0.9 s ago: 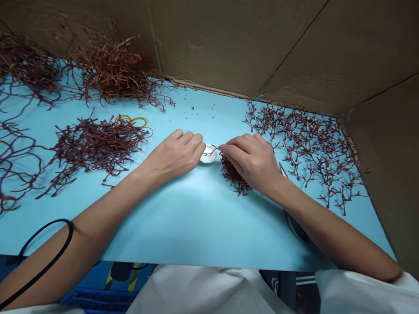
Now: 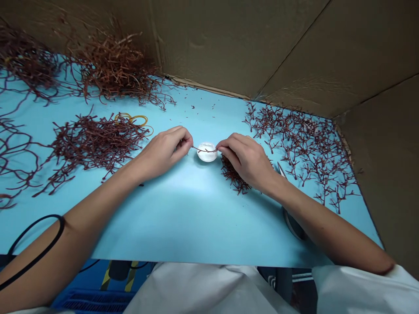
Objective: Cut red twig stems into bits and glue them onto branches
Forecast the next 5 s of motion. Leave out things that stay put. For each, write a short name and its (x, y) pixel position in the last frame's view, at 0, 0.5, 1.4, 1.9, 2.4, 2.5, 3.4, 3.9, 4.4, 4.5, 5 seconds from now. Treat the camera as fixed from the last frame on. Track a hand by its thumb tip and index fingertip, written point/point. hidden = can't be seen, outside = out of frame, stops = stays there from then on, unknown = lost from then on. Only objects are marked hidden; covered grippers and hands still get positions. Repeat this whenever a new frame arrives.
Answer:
red forked twig branch: (207, 151) (205, 148) (201, 146) (211, 147) (210, 152) (210, 152) (208, 148) (205, 153) (225, 144) (242, 140) (295, 160)
left hand: (189, 144)/(188, 148) (190, 140)/(187, 148) (180, 137)/(182, 140) (195, 143)/(192, 148) (195, 145)/(191, 149) (194, 145)/(190, 149) (190, 142)/(189, 146) (188, 146)/(187, 151) (197, 144)/(196, 148) (201, 149)/(200, 151) (255, 184)/(235, 199)
right hand: (219, 148)/(216, 150) (218, 148)/(214, 150) (212, 151)/(209, 151) (226, 147)/(218, 149) (225, 151)/(214, 153) (224, 152)/(214, 154) (222, 153)/(217, 153) (216, 155)/(213, 156) (237, 153)/(232, 155) (249, 152)/(244, 156) (302, 165)/(290, 168)

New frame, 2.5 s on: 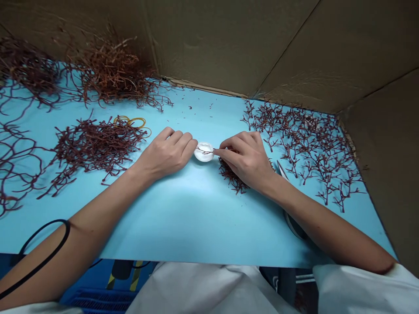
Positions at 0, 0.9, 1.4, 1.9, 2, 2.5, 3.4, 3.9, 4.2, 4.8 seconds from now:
red forked twig branch: (207, 152) (205, 147) (202, 153) (221, 144) (238, 139) (292, 157) (294, 176) (278, 181) (270, 172) (201, 145)
left hand: (191, 145)/(188, 149) (186, 143)/(187, 146) (185, 147)/(185, 151) (193, 144)/(192, 148) (196, 149)/(196, 151) (251, 183)/(231, 198) (252, 189)/(251, 191) (255, 178)/(250, 179) (256, 196)/(254, 199) (255, 208)/(252, 209)
right hand: (222, 151)/(211, 154) (218, 153)/(214, 152) (213, 154)/(210, 155) (234, 152)/(229, 154) (245, 151)/(241, 155) (298, 163)/(287, 166) (299, 179)/(283, 177) (293, 176)/(267, 181) (275, 172)/(265, 176) (210, 149)/(209, 151)

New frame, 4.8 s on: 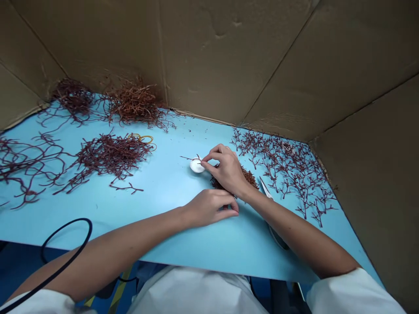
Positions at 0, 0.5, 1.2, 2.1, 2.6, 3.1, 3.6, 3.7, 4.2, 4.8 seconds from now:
red forked twig branch: (196, 159) (193, 163) (197, 153) (232, 174) (229, 177) (223, 177) stops
left hand: (237, 213)/(235, 214) (236, 213)/(235, 214) (236, 208)/(235, 210) (230, 180)/(226, 180) (230, 182)/(225, 181) (228, 181)/(224, 182) (228, 183)/(225, 183) (229, 183)/(225, 182) (218, 166)/(216, 167) (213, 164)/(210, 172)
right hand: (202, 162)/(202, 164) (200, 164)/(199, 167) (203, 158)/(204, 162) (237, 182)/(236, 184) (234, 184)/(234, 186) (234, 183)/(231, 184) (231, 184)/(229, 186) (231, 184)/(229, 186) (233, 184)/(232, 188) (243, 183)/(236, 176)

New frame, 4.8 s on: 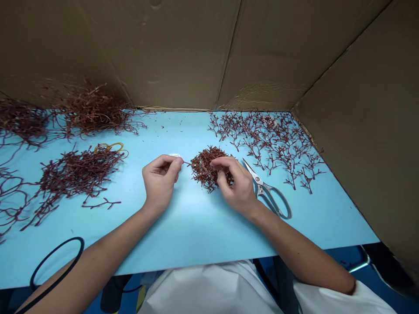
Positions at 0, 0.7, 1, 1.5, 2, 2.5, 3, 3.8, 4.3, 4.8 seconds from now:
red forked twig branch: (198, 167) (230, 158) (228, 163) (229, 164) (229, 163) (229, 161) (230, 161) (229, 162) (215, 173) (213, 174)
left hand: (181, 158)/(181, 167) (196, 168)/(197, 186) (196, 171)/(208, 174) (207, 183)/(201, 190) (211, 192)/(198, 197) (207, 185)/(211, 180) (208, 187)/(209, 187) (208, 185)/(211, 185) (206, 172)/(203, 176) (208, 176)/(205, 177)
right hand: (219, 171)/(209, 164) (225, 159)/(225, 161) (222, 162)/(222, 163) (221, 162)/(222, 165) (220, 161)/(222, 164) (221, 160)/(223, 163) (221, 160)/(223, 163) (221, 160)/(222, 163) (213, 173)/(213, 175) (211, 175)/(212, 175)

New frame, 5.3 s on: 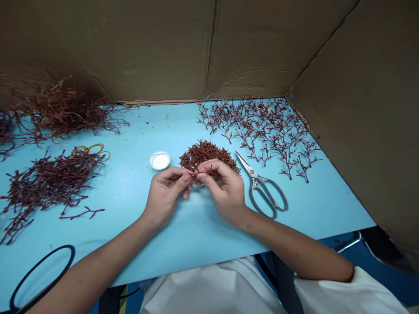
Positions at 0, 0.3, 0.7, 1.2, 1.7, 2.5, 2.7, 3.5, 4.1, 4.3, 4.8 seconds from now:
red forked twig branch: (200, 173) (199, 174) (198, 177) (195, 177) (199, 173) (191, 187) (191, 190) (192, 193) (193, 192) stops
left hand: (194, 175)/(192, 175) (195, 178)/(189, 178) (197, 180)/(192, 180) (200, 180)/(194, 181) (190, 169)/(188, 163) (184, 171)/(187, 182) (187, 172)/(187, 184) (188, 173)/(186, 189) (193, 178)/(186, 191) (195, 179)/(186, 189) (199, 179)/(188, 186)
right hand: (198, 174)/(199, 176) (196, 177)/(198, 180) (195, 178)/(198, 181) (194, 179)/(199, 183) (201, 174)/(199, 174) (192, 186)/(194, 190) (192, 188)/(193, 192) (191, 192)/(194, 194) (190, 193)/(194, 196) (190, 191)/(194, 194) (189, 189)/(193, 192)

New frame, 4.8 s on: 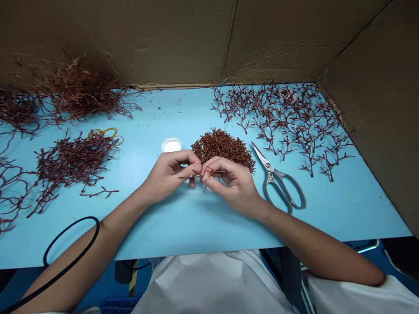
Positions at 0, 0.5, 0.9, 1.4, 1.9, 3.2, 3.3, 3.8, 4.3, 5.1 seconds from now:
red forked twig branch: (205, 178) (205, 170) (206, 167) (209, 162) (210, 164) (218, 155) stops
left hand: (214, 167)/(200, 175) (206, 163)/(205, 161) (205, 165)/(203, 158) (203, 165)/(202, 161) (203, 167)/(205, 160) (204, 166)/(199, 171) (204, 167)/(192, 174) (194, 161)/(176, 188) (200, 164)/(198, 176) (201, 163)/(190, 175)
right hand: (202, 178)/(206, 182) (207, 170)/(208, 174) (209, 166)/(209, 168) (207, 164)/(207, 171) (211, 165)/(207, 174) (221, 150)/(218, 156) stops

